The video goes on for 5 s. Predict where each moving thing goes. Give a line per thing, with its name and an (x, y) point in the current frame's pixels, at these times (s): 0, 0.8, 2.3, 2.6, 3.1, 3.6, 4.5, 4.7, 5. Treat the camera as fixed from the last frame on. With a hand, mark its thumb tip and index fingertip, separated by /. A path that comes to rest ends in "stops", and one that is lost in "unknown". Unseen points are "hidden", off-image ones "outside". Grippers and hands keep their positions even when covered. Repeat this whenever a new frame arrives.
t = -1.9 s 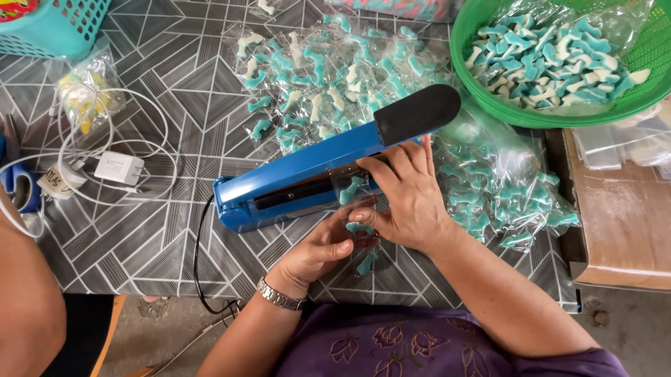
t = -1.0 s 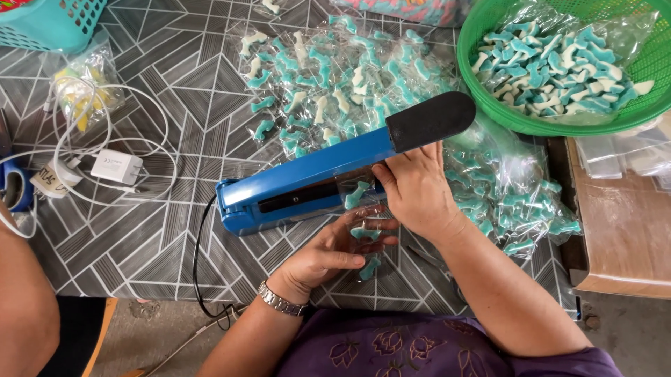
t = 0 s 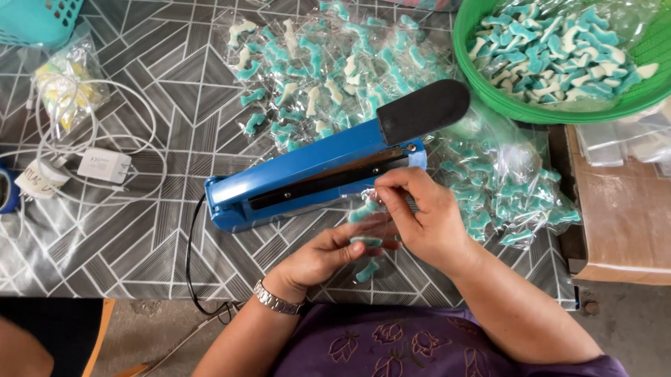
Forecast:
clear plastic strip with three gummies: (366, 240) (513, 196) (406, 58) hidden hidden hidden hidden hidden hidden
clear plastic sleeve with a teal gummy: hidden hidden hidden (525, 231) (525, 231) (529, 237) (362, 179) stops
left hand: (371, 246)/(392, 215) (373, 248)/(377, 202) (418, 294)/(419, 281) unknown
right hand: (381, 194)/(377, 185) (580, 166)/(607, 154) (488, 96)/(489, 92) (567, 167)/(563, 168) (559, 188)/(563, 195) (527, 226)/(548, 224) (374, 184)/(379, 165) (358, 215)/(363, 158) (410, 197)/(409, 174)

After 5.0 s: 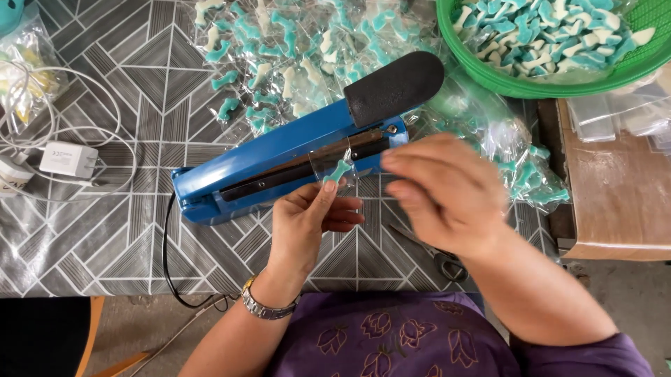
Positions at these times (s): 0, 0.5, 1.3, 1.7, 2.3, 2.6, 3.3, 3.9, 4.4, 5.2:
left hand: (334, 182)/(347, 185) (326, 182)/(343, 183) (325, 179)/(341, 188) (325, 182)/(342, 188) (326, 179)/(339, 201) (324, 178)/(341, 196) (324, 179)/(342, 201) (325, 179)/(338, 199) (326, 180)/(341, 187) (328, 180)/(339, 192)

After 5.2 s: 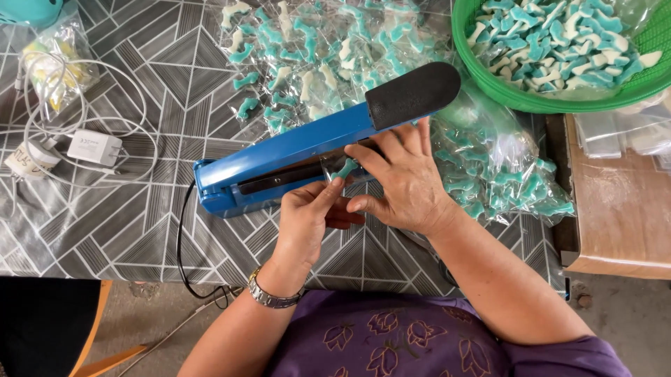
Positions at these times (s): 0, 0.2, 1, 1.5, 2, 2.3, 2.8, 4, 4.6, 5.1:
left hand: (342, 178)/(351, 192) (343, 179)/(350, 193) (342, 171)/(353, 185) (341, 172)/(354, 189) (342, 184)/(357, 194) (342, 184)/(357, 199) (341, 186)/(356, 199) (345, 178)/(355, 170) stops
right hand: (347, 214)/(351, 145) (334, 216)/(337, 149) (388, 193)/(377, 136) (467, 169)/(436, 145) unknown

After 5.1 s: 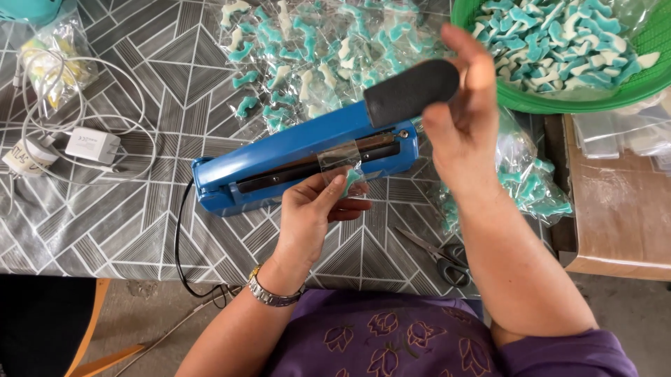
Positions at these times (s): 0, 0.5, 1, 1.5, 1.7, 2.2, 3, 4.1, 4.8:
clear plastic sleeve with a teal gummy: (343, 168) (342, 167) (340, 171) (343, 169) (345, 168) (358, 178) (359, 195) (365, 209) (370, 209)
left hand: (342, 178)/(353, 172) (344, 178)/(351, 179) (345, 175)/(353, 184) (345, 177)/(352, 176) (344, 172)/(351, 162) (367, 211)/(353, 166) (353, 172)/(360, 165) (378, 193)/(371, 173) (386, 197)/(379, 171)
right hand: (420, 114)/(434, 51) (339, 207)/(343, 147) (319, 211)/(321, 157) (358, 188)/(352, 143) (409, 171)/(381, 124) (375, 195)/(368, 190) (401, 194)/(403, 182) (524, 64)/(536, 61) (449, 177)/(442, 171)

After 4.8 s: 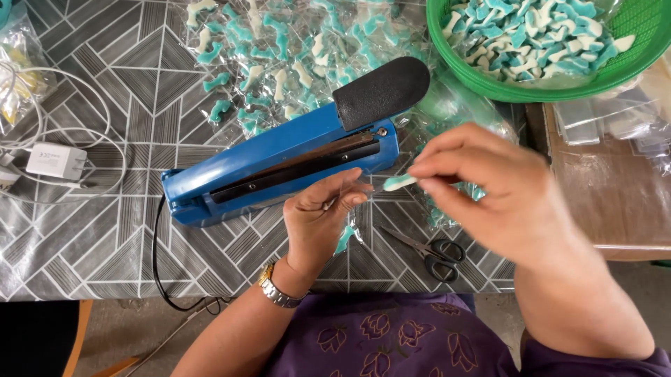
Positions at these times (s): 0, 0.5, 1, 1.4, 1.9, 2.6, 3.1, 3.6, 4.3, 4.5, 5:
clear plastic sleeve with a teal gummy: (349, 213) (354, 209) (352, 209) (350, 210) (353, 212) (373, 200) (368, 205) (357, 209) (356, 189) (358, 191) (345, 188)
teal and white gummy candy: (398, 182) (377, 182) (366, 183) (362, 182) (360, 195) (366, 209) (362, 209) (349, 217) (359, 215) (359, 221) (349, 211)
left hand: (365, 200)/(356, 174) (374, 204)/(367, 178) (368, 205)/(362, 173) (359, 206)/(355, 179) (360, 211)/(355, 184) (373, 240)/(364, 195) (364, 228)/(342, 182) (361, 227)/(349, 199) (348, 213)/(341, 190) (350, 216)/(344, 193) (357, 222)/(347, 205)
right hand: (424, 179)/(417, 173) (407, 184)/(388, 176) (395, 182)/(374, 186) (383, 179)/(377, 169) (369, 208)/(369, 189) (366, 215)/(364, 187) (374, 204)/(378, 197) (359, 214)/(364, 211) (362, 209)/(364, 173) (360, 217)/(367, 181) (358, 190)/(379, 145)

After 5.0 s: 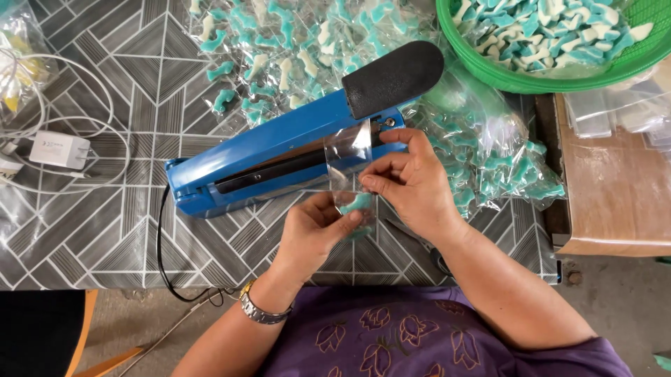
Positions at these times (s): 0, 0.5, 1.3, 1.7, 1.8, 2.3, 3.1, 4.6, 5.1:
clear plastic sleeve with a teal gummy: (351, 180) (326, 182) (327, 176) stops
teal and white gummy candy: (355, 203) (324, 176) (323, 163) stops
left hand: (363, 214)/(353, 197) (329, 185)/(328, 192) (324, 178)/(336, 177) (321, 178)/(334, 176) (323, 177)/(336, 179) (324, 177)/(338, 181) (340, 196)/(343, 181) (335, 184)/(346, 184) (329, 178)/(341, 185)
right hand: (365, 182)/(387, 137) (329, 215)/(320, 151) (356, 198)/(355, 171) (308, 62)/(329, 34) (317, 66)/(332, 34) (329, 78)/(334, 51) (336, 76)/(338, 46) (333, 71)/(337, 50) (412, 91)/(414, 37)

